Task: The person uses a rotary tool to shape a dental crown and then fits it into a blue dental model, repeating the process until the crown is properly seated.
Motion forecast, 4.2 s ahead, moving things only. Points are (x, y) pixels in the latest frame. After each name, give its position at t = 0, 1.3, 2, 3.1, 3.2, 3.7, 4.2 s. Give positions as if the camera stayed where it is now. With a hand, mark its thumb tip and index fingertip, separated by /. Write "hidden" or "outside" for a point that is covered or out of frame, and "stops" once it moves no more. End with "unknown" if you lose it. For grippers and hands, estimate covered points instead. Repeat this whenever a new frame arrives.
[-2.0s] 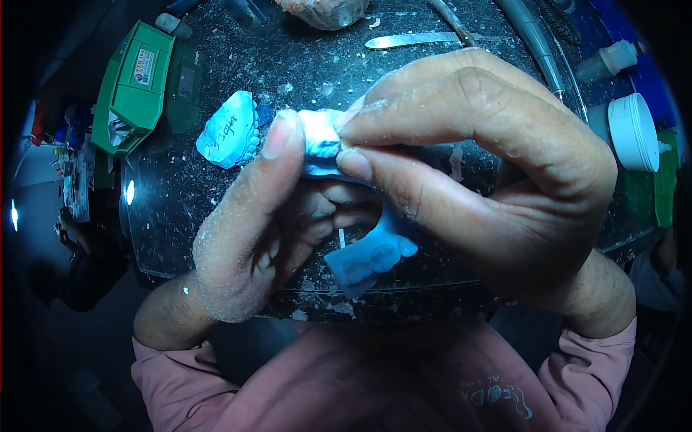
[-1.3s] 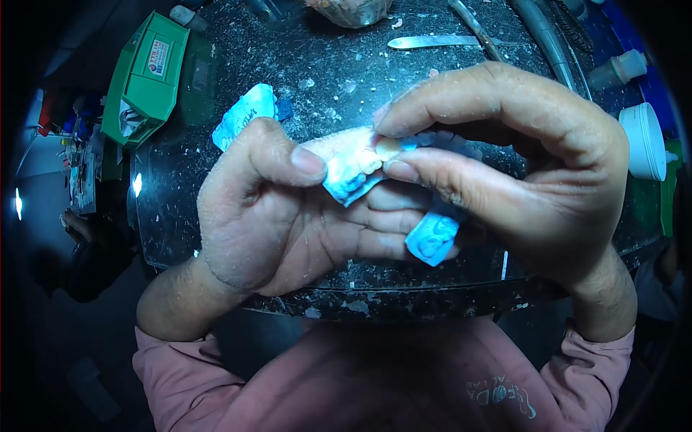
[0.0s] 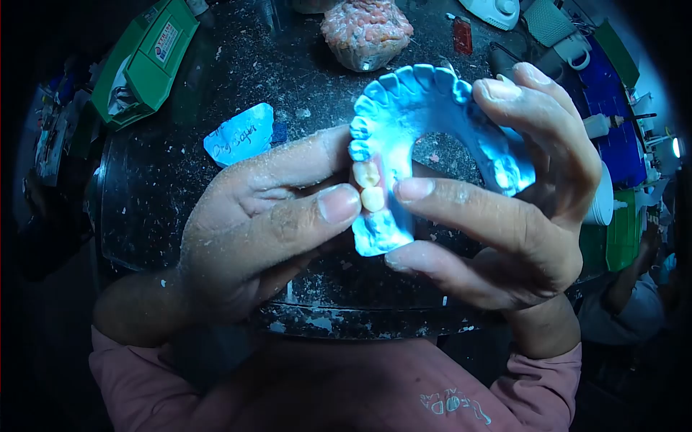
blue dental arch model: (422, 135) (423, 143) (425, 153) (349, 137) (350, 141) (345, 139) (318, 147)
small ivory dental crown: (373, 199) (378, 211) (377, 224) (391, 184) (388, 188) (379, 187) (396, 232)
left hand: (351, 186)/(393, 158) (389, 203)/(402, 178) (379, 221)/(391, 186) (354, 188)/(345, 134) (355, 192)/(344, 136) (344, 181)/(340, 126) (319, 233)/(304, 146)
right hand: (402, 267)/(422, 189) (406, 262)/(402, 208) (402, 261)/(405, 220) (408, 223)/(419, 176) (402, 222)/(409, 173) (392, 207)/(397, 174) (399, 264)/(423, 185)

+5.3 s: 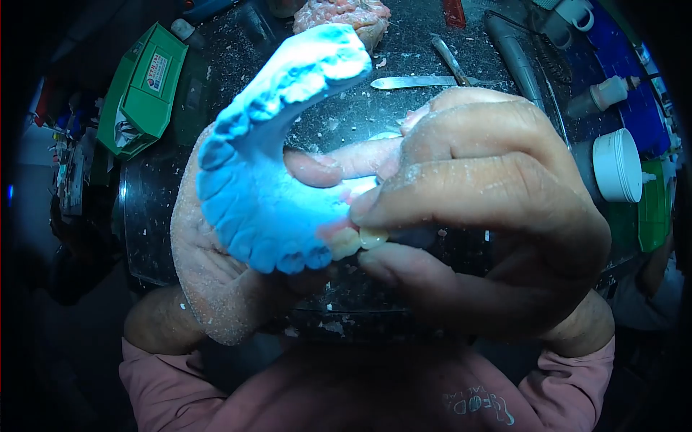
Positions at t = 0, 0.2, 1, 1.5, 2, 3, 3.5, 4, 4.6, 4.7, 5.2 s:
blue dental arch model: (279, 162) (262, 169) (264, 174) (307, 182) (319, 218) (327, 141) (341, 184) (322, 221) (352, 255) (358, 259) (385, 258)
small ivory dental crown: (373, 237) (365, 251) (362, 229) (388, 137) (405, 163) (387, 127) (404, 145) (398, 173) (395, 180) (393, 184) (375, 192)
left hand: (311, 263)/(280, 163) (248, 240)/(255, 179) (311, 243)/(279, 129) (336, 275)/(339, 140) (326, 275)/(378, 103) (304, 200)/(311, 96) (348, 279)/(316, 143) (304, 256)/(336, 230) (351, 311)/(348, 175) (356, 317)/(358, 200) (352, 302)/(405, 280)
right hand: (379, 269)/(368, 215) (381, 255)/(376, 203) (388, 251)/(380, 182) (433, 164)/(407, 77) (446, 160)/(408, 90) (475, 99)/(412, 75) (448, 135)/(402, 101) (439, 171)/(397, 115) (442, 186)/(377, 120) (435, 186)/(381, 133) (419, 201)/(390, 167)

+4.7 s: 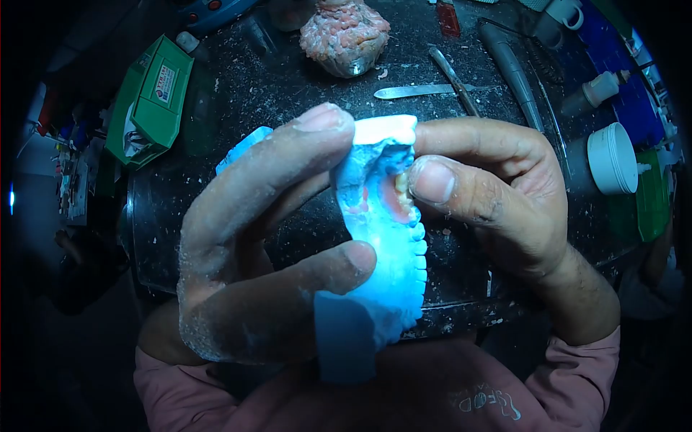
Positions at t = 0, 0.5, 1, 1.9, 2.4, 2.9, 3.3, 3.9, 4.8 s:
blue dental arch model: (376, 246) (397, 248) (394, 240) (355, 216) stops
small ivory dental crown: (402, 183) (387, 190) (394, 182) (470, 116) (389, 120) (374, 117) (376, 135) (386, 146) hidden
dark gray rotary tool: (512, 72) (512, 72) (512, 72) (512, 72) (530, 41) (538, 26) (586, 233) (574, 244) (557, 253)
left hand: (372, 306)/(379, 191) (367, 294)/(416, 265) (373, 292)/(380, 230) (361, 262)/(368, 122) (357, 130)/(378, 91) (334, 119)/(356, 95) (342, 136)/(335, 101) (357, 154)/(351, 128) (376, 140)/(305, 111)
right hand: (438, 182)/(389, 139) (425, 196)/(399, 168) (423, 195)/(399, 164) (520, 131)/(469, 108) (489, 68)/(485, 94) (552, 24)/(522, 43) (496, 242)/(551, 130) (480, 233)/(538, 138) (455, 246)/(513, 147)

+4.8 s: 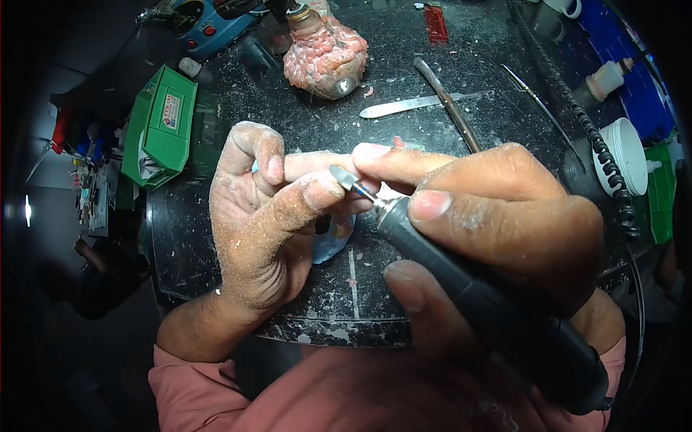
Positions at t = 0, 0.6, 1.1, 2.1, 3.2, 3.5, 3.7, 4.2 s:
small ivory dental crown: hidden hidden hidden (340, 192) (330, 178) (332, 183) (335, 187) (336, 191)
dark gray rotary tool: (484, 297) (493, 304) (493, 295) (515, 282) (483, 303) (479, 321) stops
left hand: (323, 183)/(271, 157) (322, 182)/(270, 118) (322, 186)/(277, 118) (314, 196)/(273, 98) (297, 189)/(297, 150) (298, 194)/(286, 163) (299, 196)/(284, 164) (312, 213)/(273, 174)
right hand: (388, 279)/(435, 188) (388, 274)/(428, 191) (385, 266)/(411, 223) (402, 282)/(487, 166) (402, 291)/(423, 191) (402, 304)/(454, 241) (404, 302)/(451, 244) (408, 307)/(449, 243)

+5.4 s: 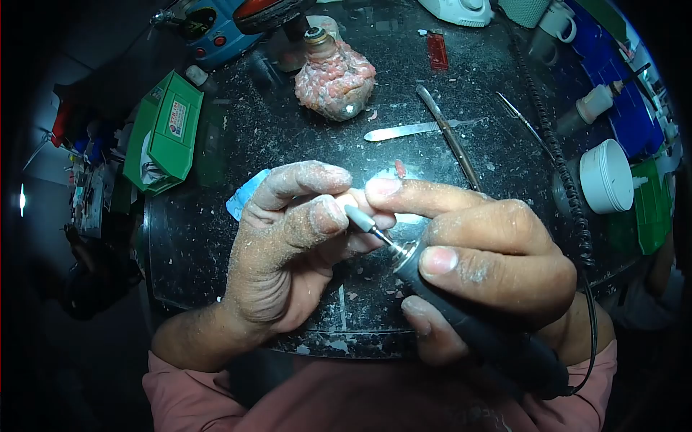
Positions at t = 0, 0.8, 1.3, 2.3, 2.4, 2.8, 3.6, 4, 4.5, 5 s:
blue dental arch model: (354, 249) (354, 249) (354, 249) (354, 249) (354, 249) (354, 249) (326, 242) (329, 236) (335, 238) (342, 242)
small ivory dental crown: (346, 203) hidden hidden (358, 186) hidden hidden hidden hidden (368, 244) (372, 251)
dark gray rotary tool: (481, 322) (483, 313) (482, 313) (502, 171) stops
left hand: (307, 212)/(323, 160) (321, 210)/(325, 185) (329, 212)/(323, 183) (304, 172)/(363, 154) (337, 186)/(368, 157) (306, 211)/(284, 152) (323, 260)/(341, 184) (323, 253)/(338, 178) (326, 254)/(342, 177) (330, 257)/(351, 182)
right hand: (403, 301)/(437, 255) (402, 296)/(447, 236) (401, 292)/(438, 236) (421, 192)/(435, 117) (393, 221)/(392, 190) (425, 169)/(411, 144) (382, 261)/(365, 253) (386, 248)/(365, 239) (392, 246)/(378, 231) (399, 250)/(391, 241)

